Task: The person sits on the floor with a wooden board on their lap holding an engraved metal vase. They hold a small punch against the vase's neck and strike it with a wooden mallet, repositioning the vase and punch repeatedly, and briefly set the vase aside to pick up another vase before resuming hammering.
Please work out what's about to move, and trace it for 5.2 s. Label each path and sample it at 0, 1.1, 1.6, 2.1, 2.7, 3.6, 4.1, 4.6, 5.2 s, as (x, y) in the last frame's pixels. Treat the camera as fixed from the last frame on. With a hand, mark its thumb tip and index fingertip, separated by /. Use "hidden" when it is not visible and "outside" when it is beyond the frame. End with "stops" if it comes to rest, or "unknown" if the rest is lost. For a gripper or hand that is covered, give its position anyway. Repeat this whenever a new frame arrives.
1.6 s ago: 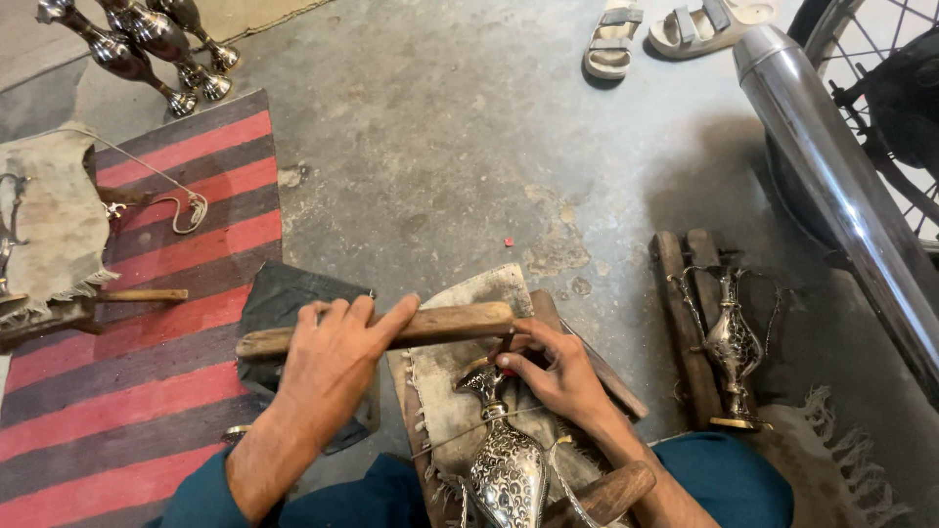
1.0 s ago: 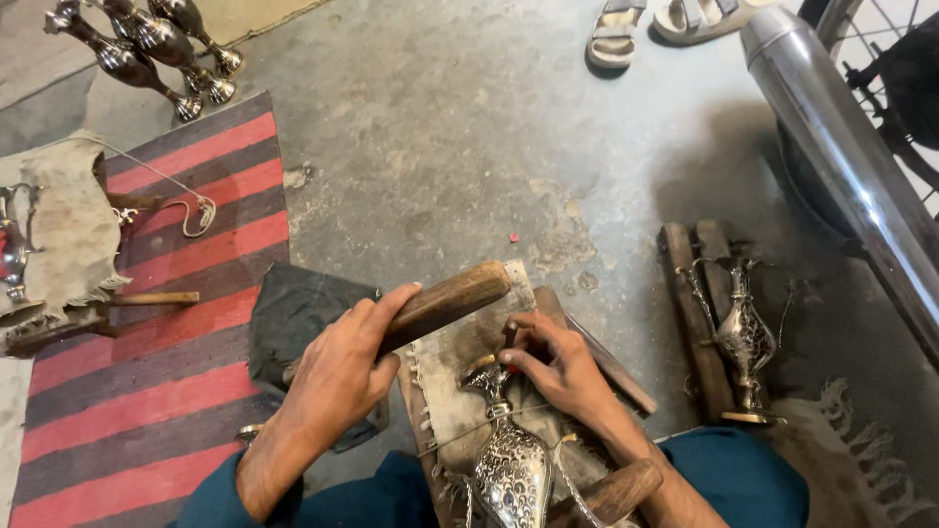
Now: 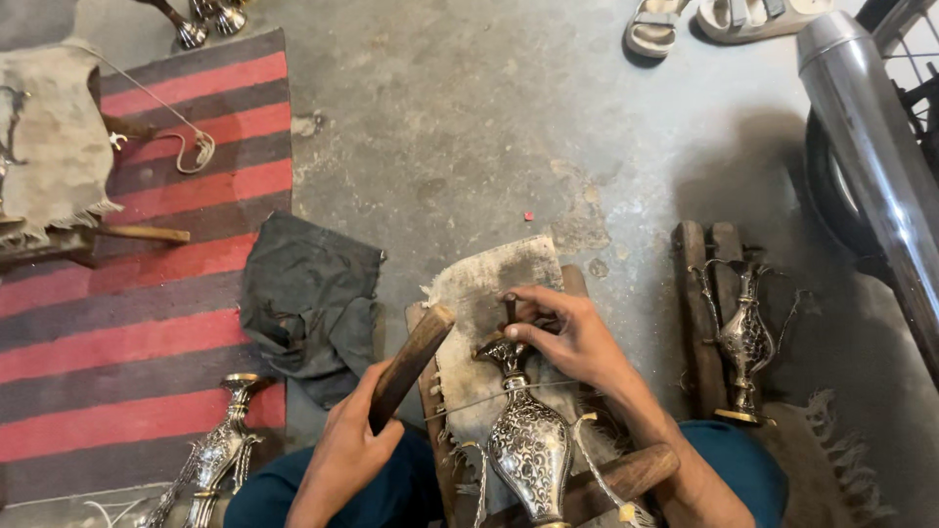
wooden stick mallet: (399, 375) (406, 307) (403, 307) (407, 293) (406, 301) (381, 338) (396, 416) (408, 329) (412, 292)
small metal punch with red tip: (511, 314) (517, 320) (518, 322) (519, 320) (514, 321) (550, 307) (529, 321) stops
left hand: (393, 424)/(393, 360) (398, 336)/(426, 271) (389, 327)/(425, 269) (403, 328)/(418, 258) (396, 332)/(418, 267) (391, 379)/(374, 322) (439, 439)/(414, 388) (402, 364)/(404, 305) (397, 322)/(435, 256)
right hand: (512, 332)/(507, 296) (517, 340)/(518, 301) (517, 341)/(516, 301) (516, 337)/(515, 300) (515, 337)/(512, 299) (545, 321)/(547, 289) (525, 338)/(522, 303) (525, 334)/(529, 297) (524, 334)/(532, 301)

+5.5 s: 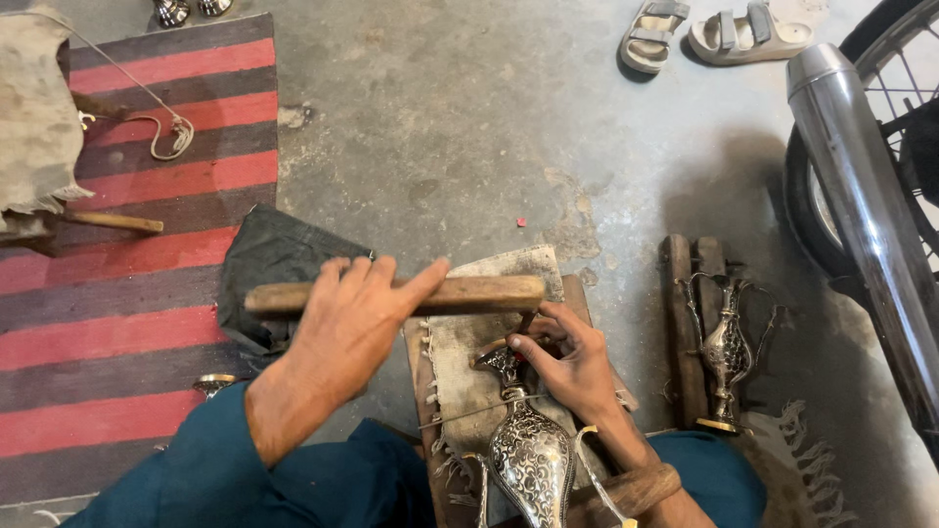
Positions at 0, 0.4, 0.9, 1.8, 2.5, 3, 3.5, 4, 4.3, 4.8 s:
wooden stick mallet: (396, 296) (400, 300) (408, 289) (422, 277) (409, 288) (402, 304) (397, 341) (391, 308) (398, 308) (421, 290)
left hand: (391, 311)/(438, 254) (390, 303)/(443, 257) (390, 304)/(443, 250) (395, 309)/(436, 240) (387, 293)/(453, 248) (375, 341)/(405, 270) (383, 378)/(398, 317) (378, 329)/(421, 270) (390, 325)/(441, 272) (407, 325)/(434, 255)

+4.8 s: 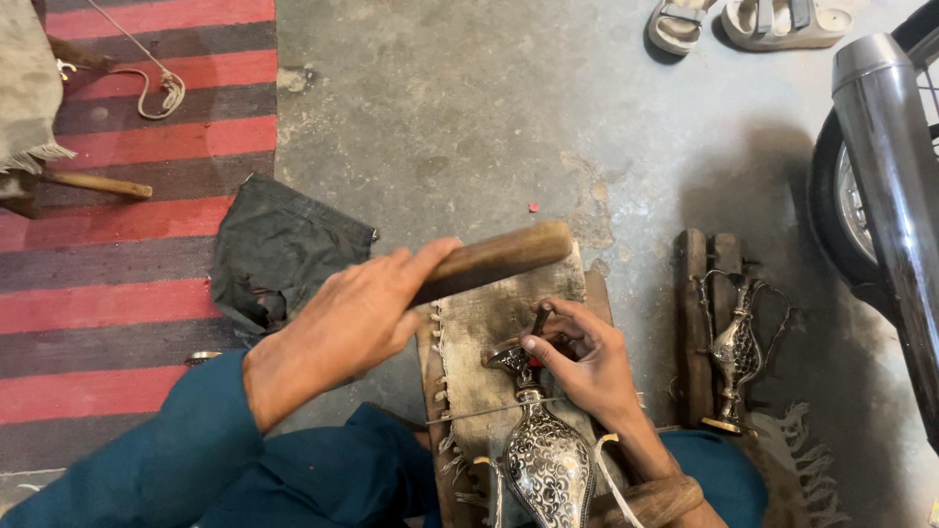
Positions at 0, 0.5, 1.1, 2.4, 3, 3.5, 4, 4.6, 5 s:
wooden stick mallet: (433, 279) (406, 280) (409, 279) (407, 278) (402, 349) (413, 304) (402, 313) stops
small metal punch with red tip: (538, 326) (538, 326) (534, 327) (570, 311) (531, 327) stops
left hand: (417, 315)/(449, 243) (393, 284)/(449, 245) (391, 280)/(452, 244) (384, 310)/(432, 245) (393, 390)/(403, 312) (403, 344)/(418, 257) (385, 319)/(438, 268) (380, 324)/(435, 269) (380, 314)/(431, 263)
right hand: (530, 344)/(540, 304) (529, 343)/(539, 304) (528, 343)/(534, 307) (557, 321)/(560, 295) (528, 342)/(534, 304) stops

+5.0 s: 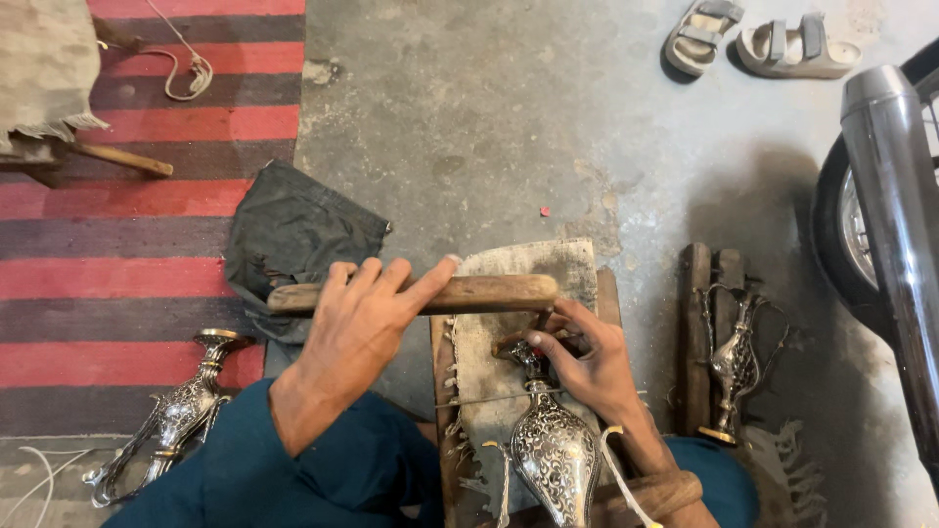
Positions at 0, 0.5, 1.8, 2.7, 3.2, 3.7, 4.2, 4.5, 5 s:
wooden stick mallet: (414, 295) (420, 286) (376, 446) hidden hidden outside stops
small metal punch with red tip: (540, 323) (543, 321) (630, 318) (682, 317) (714, 316) (620, 281) (677, 284) hidden hidden
engraved two-handled metal vase: (552, 447) (552, 447) (552, 447) (557, 456) (546, 440) (564, 510) (340, 462) (290, 350) (336, 358)
thin white string: (518, 395) (518, 395) (518, 395) (557, 383) (627, 377) (654, 378) (536, 378) stops
left hand: (394, 300)/(449, 252) (400, 315)/(449, 249) (366, 484)/(392, 436) (509, 493)/(581, 480) (551, 507)/(570, 495) (455, 377)/(471, 343) (264, 342)/(266, 308) (299, 249)/(280, 262) (304, 275)/(290, 256)
right hand: (534, 337)/(543, 306) (536, 336)/(543, 303) (638, 322)/(631, 306) (581, 345)/(602, 301) (692, 279)/(674, 274) (604, 259)/(579, 262) (658, 239)/(639, 243) (598, 353)/(598, 319) (581, 383)/(593, 337)

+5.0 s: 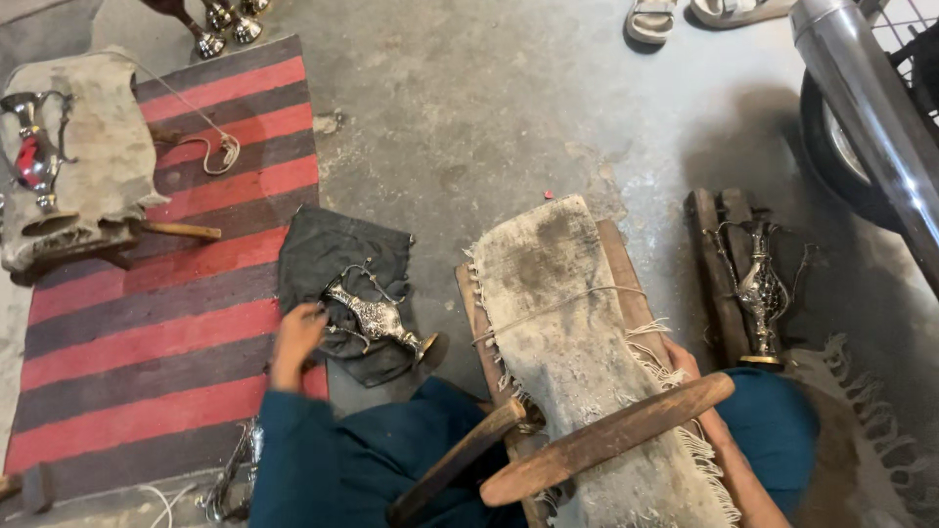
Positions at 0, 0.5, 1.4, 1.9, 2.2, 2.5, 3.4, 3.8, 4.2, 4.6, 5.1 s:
small metal punch with red tip: hidden hidden (680, 276) (621, 254) (638, 274) (644, 311) hidden hidden hidden hidden hidden
engraved two-handled metal vase: hidden hidden (284, 380) (511, 392) (514, 375) (483, 308) (555, 295) (558, 296) (563, 318) (560, 319) (559, 310)
thin white string: (555, 305) (555, 305) (593, 307) (561, 300) (573, 322) (598, 354) (578, 396) (598, 336) (577, 353) (584, 351) (590, 377)
left hand: (347, 291)/(332, 278) (308, 411)/(248, 377) (303, 404)/(272, 333) (488, 451)/(508, 363) (472, 421)/(513, 355) (440, 322)/(496, 292) (524, 350)/(529, 334) (566, 418)/(581, 391) (586, 444)/(595, 414) (604, 427)/(600, 399) (600, 411)/(599, 390)
right hand: (615, 337)/(617, 295) (647, 344)/(636, 313) (668, 265)/(654, 269) (604, 260)/(599, 259) (619, 284)/(605, 275) (638, 326)/(619, 320) (611, 375)/(593, 352) (630, 290)/(624, 271) (584, 306)/(575, 314) (606, 232)/(595, 259) (592, 317)/(569, 304)

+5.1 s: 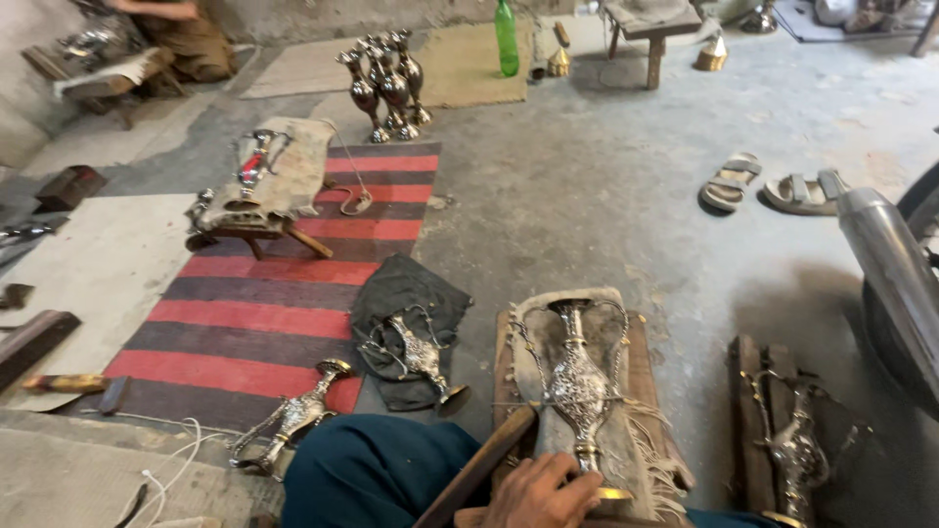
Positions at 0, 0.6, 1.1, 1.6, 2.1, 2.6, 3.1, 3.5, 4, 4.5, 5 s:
wooden stick mallet: (475, 471) (475, 471) (475, 471) (475, 471) (475, 471) (475, 471) (475, 471) (475, 471) (475, 471) (463, 410) (485, 410)
small metal punch with red tip: hidden hidden hidden hidden hidden hidden hidden hidden (725, 450) (653, 469) (624, 527)
left hand: (592, 503)/(596, 479) (596, 521)/(599, 491) outside/(596, 503) outside/(606, 506) outside/(614, 495) outside/(617, 498) (615, 506)/(599, 493) (603, 514)/(588, 502) outside/(568, 493) (485, 466)/(489, 447) (523, 454)/(523, 442)
right hand: (604, 394)/(588, 384) (624, 426)/(620, 404) (617, 408)/(604, 399) (615, 401)/(609, 391) (624, 399)/(615, 381) (601, 413)/(598, 389) (645, 356)/(618, 357) (635, 401)/(644, 370) (719, 453)/(711, 431) (632, 489)/(636, 454) outside/(606, 507)

